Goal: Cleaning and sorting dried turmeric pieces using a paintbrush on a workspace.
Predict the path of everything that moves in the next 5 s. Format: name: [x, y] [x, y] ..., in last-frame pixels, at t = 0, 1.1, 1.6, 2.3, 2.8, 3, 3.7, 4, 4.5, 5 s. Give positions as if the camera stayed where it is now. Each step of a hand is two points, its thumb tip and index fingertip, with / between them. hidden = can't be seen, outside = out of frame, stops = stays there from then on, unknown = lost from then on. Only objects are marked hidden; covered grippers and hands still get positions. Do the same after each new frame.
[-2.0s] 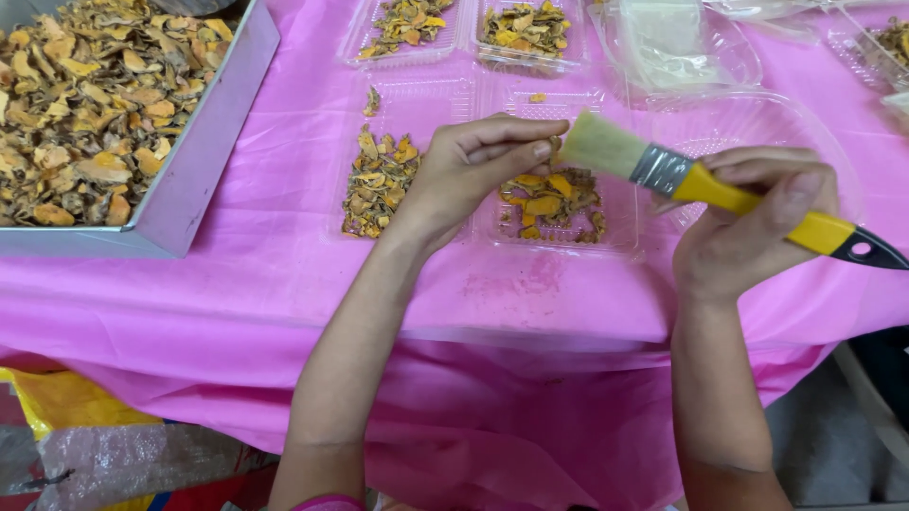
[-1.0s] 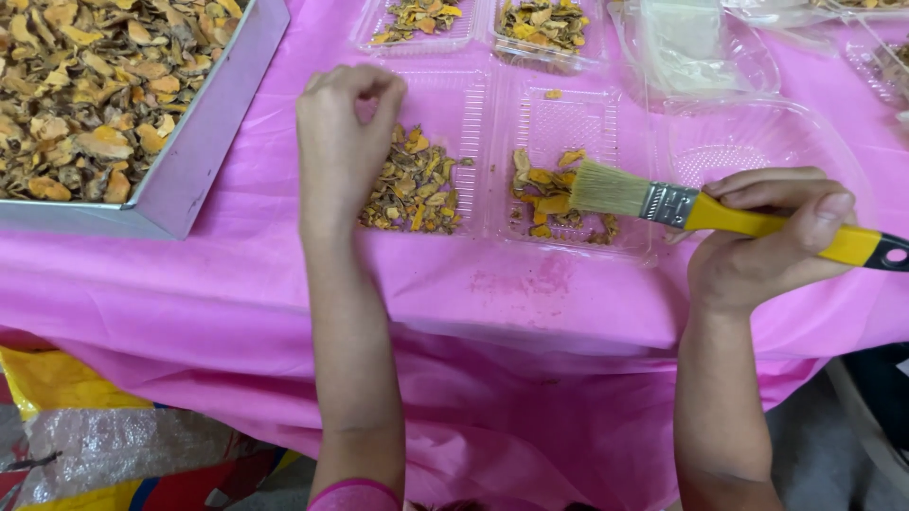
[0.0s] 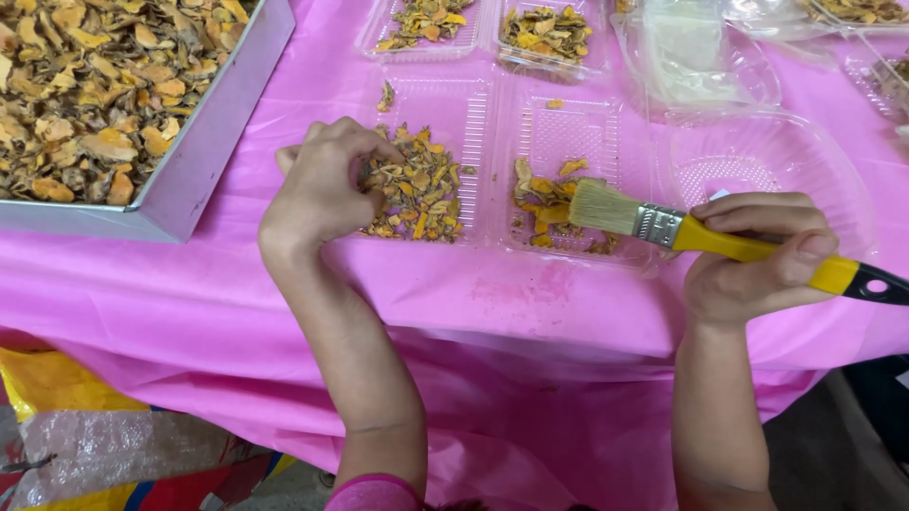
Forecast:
yellow-handled paintbrush: [727, 244] [729, 245] [713, 244] [718, 235] [697, 240] [702, 234] [734, 225] [745, 223] [723, 235] [741, 230]
dried turmeric piece: hidden [413, 150] [459, 128] [573, 164] [574, 158] [569, 162] [574, 170] [578, 172] [578, 165] [575, 176]
left hand: [362, 199]/[403, 171] [368, 173]/[418, 146] [446, 129]/[454, 115] [553, 180]/[560, 167] [553, 178]/[558, 159] [554, 181]/[554, 161] [563, 189]/[570, 161] [564, 182]/[580, 159] [562, 184]/[572, 167] [563, 185]/[569, 169]
right hand: [820, 238]/[740, 229] [822, 245]/[746, 235] [775, 237]/[708, 220] [778, 191]/[712, 215] [741, 196]/[675, 224] [782, 207]/[700, 214] [811, 197]/[725, 211] [825, 207]/[753, 207] [807, 216]/[709, 220] [836, 217]/[735, 214]

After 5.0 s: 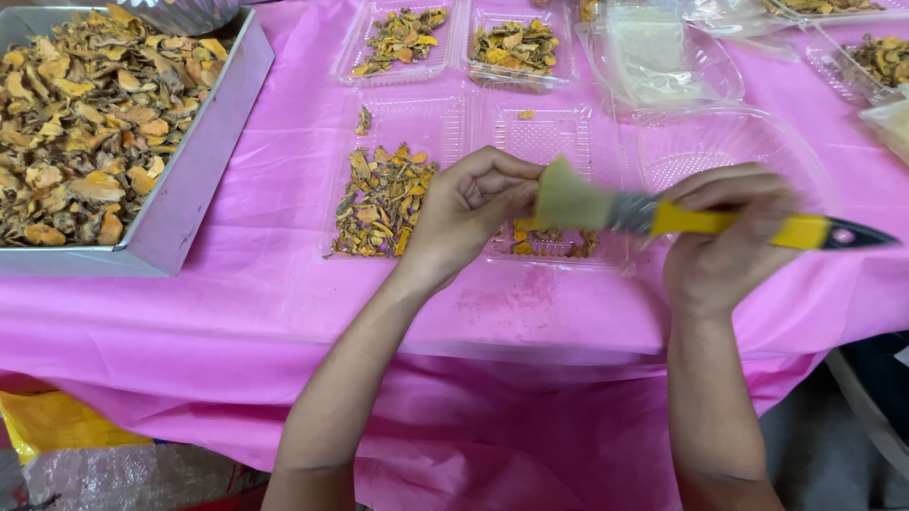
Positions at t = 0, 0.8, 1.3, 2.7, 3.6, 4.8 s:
yellow-handled paintbrush: [703, 221] [720, 212] [712, 218] [705, 231] [710, 215] [736, 204]
dried turmeric piece: hidden hidden hidden hidden [562, 146] [588, 131]
left hand: [534, 191]/[538, 176] [530, 180]/[541, 168] [536, 192]/[550, 182] [435, 191]/[433, 166] [547, 163]/[577, 133] [578, 140]/[583, 89]
right hand: [784, 203]/[699, 206] [815, 200]/[738, 193] [812, 206]/[737, 199] [806, 223]/[723, 210] [795, 202]/[720, 197] [823, 200]/[750, 187]

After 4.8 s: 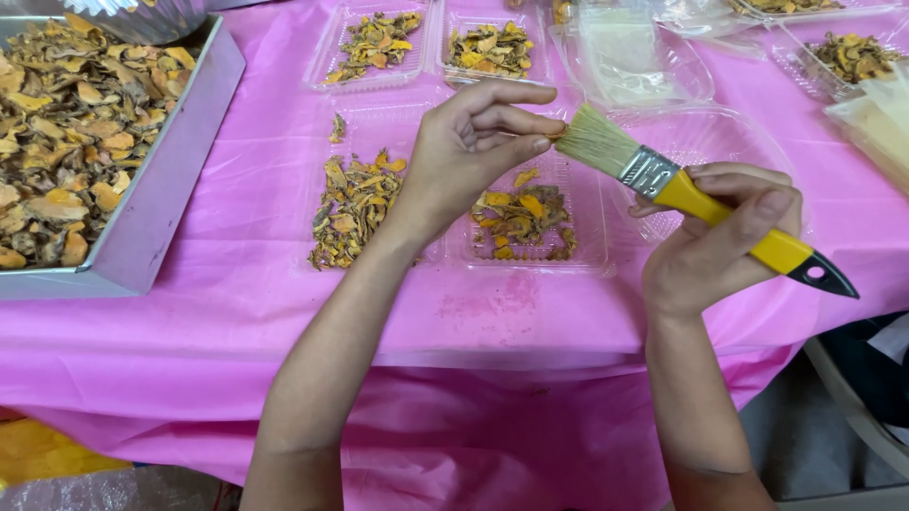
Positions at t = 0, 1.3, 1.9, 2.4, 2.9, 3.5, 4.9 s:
yellow-handled paintbrush: [702, 203] [703, 202] [683, 208] [686, 209] [681, 232] [659, 241] [693, 223]
dried turmeric piece: [557, 135] [547, 145] [546, 140] [541, 145] hidden hidden hidden
left hand: [548, 144]/[551, 94] [534, 143]/[555, 128] [535, 149]/[549, 129] [530, 152]/[542, 131] [504, 133]/[518, 112] [345, 264]/[353, 201] [531, 199]/[534, 183]
right hand: [781, 198]/[715, 186] [790, 192]/[719, 188] [761, 189]/[692, 193] [755, 190]/[690, 194] [745, 216]/[682, 213] [716, 222]/[659, 219] [764, 203]/[712, 202]

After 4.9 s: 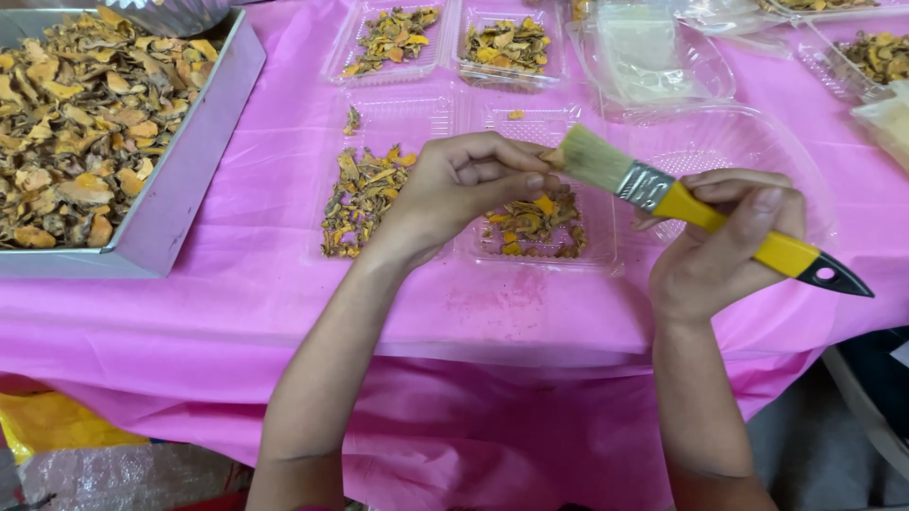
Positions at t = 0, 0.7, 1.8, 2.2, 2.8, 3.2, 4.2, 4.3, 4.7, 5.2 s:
yellow-handled paintbrush: [703, 214] [675, 226] [682, 223] [685, 224] [697, 224] [676, 237] [698, 245] [710, 254] [689, 261] [679, 256]
dried turmeric piece: [555, 158] [535, 171] [536, 169] [532, 183] [539, 181] [535, 177] [533, 159] hidden hidden hidden
left hand: [540, 187]/[544, 171] [536, 184]/[529, 177] [520, 188]/[534, 156] [528, 189]/[544, 171] [529, 194]/[542, 174] [527, 187]/[542, 165] [527, 167]/[539, 134] [521, 163]/[530, 130] [368, 147]/[377, 136] [347, 242]/[344, 217]
right hand: [775, 194]/[723, 194] [727, 197]/[670, 206] [738, 187]/[671, 204] [738, 198]/[681, 203] [764, 195]/[709, 200] [729, 205]/[673, 220] [790, 239]/[708, 226] [802, 263]/[725, 228] [760, 278]/[692, 233] [753, 268]/[691, 233]

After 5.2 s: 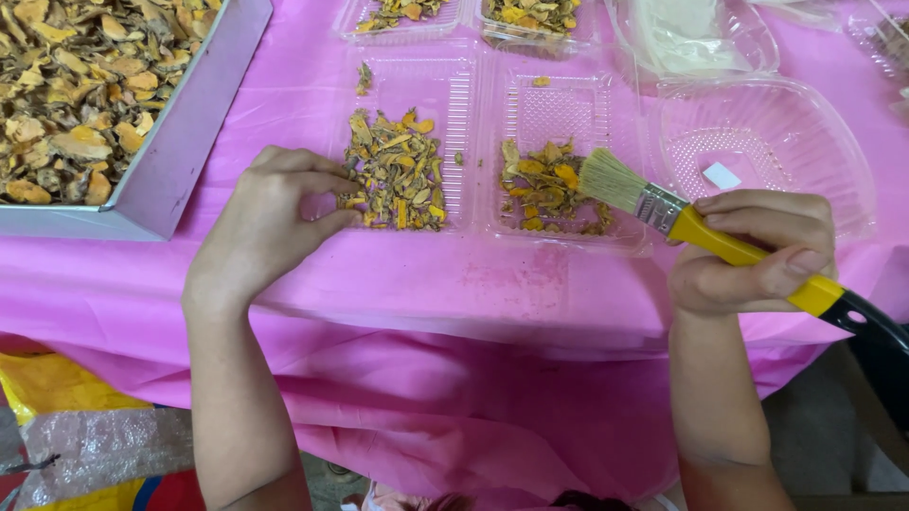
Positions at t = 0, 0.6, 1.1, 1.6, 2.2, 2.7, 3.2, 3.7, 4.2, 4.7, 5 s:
yellow-handled paintbrush: [724, 246] [721, 251] [718, 252] [722, 226] [751, 208] [772, 205] [737, 226] [741, 218] [770, 216] [759, 213] [749, 219]
orange turmeric slice: [422, 126] [422, 126] [430, 135] [566, 155] [601, 133] [598, 148] [589, 143] [582, 147] [592, 152] stops
left hand: [359, 216]/[356, 189] [398, 148]/[394, 138] [417, 140]/[430, 134] [548, 167]/[554, 167] [582, 145]/[589, 131] [577, 165]/[582, 140] [573, 164]/[579, 127] [565, 173]/[582, 139] [577, 164]/[593, 130] [574, 168]/[595, 145] [580, 169]/[602, 146]
right hand: [813, 262]/[737, 221] [803, 266]/[709, 224] [796, 259]/[708, 228] [796, 206]/[712, 206] [827, 175]/[760, 193] [877, 184]/[782, 187] [829, 199]/[731, 217] [840, 202]/[751, 201] [897, 216]/[787, 202] [864, 198]/[770, 195] [866, 200]/[748, 206]

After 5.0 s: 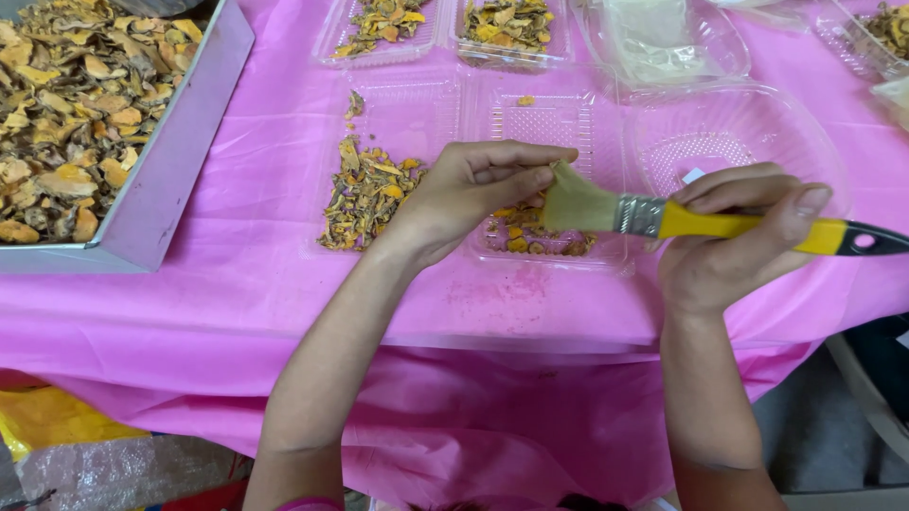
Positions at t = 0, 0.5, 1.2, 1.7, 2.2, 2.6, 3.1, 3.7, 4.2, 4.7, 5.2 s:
yellow-handled paintbrush: [713, 224] [720, 225] [726, 243] [698, 251] [699, 249] [699, 249] [683, 250] [674, 245] [660, 249] [676, 255] [688, 249]
thin dried turmeric piece: hidden hidden hidden hidden [381, 173] [386, 152] [431, 152] [514, 174] [515, 173] [525, 187] [526, 177]
left hand: [547, 181]/[569, 157] [546, 184]/[560, 155] [498, 135]/[515, 112] [368, 181]/[373, 148] [378, 178]/[392, 168] [379, 164]/[392, 147] [428, 158]/[433, 142] [516, 177]/[518, 137] [518, 176]/[523, 148] [523, 187]/[528, 153] [522, 186]/[528, 166]
right hand: [820, 202]/[713, 211] [829, 213]/[726, 210] [836, 261]/[747, 220] [778, 270]/[694, 225] [781, 266]/[701, 223] [786, 271]/[697, 227] [754, 256]/[677, 224] [745, 234]/[658, 227] [713, 220]/[636, 233] [755, 245]/[649, 239] [774, 243]/[669, 230]

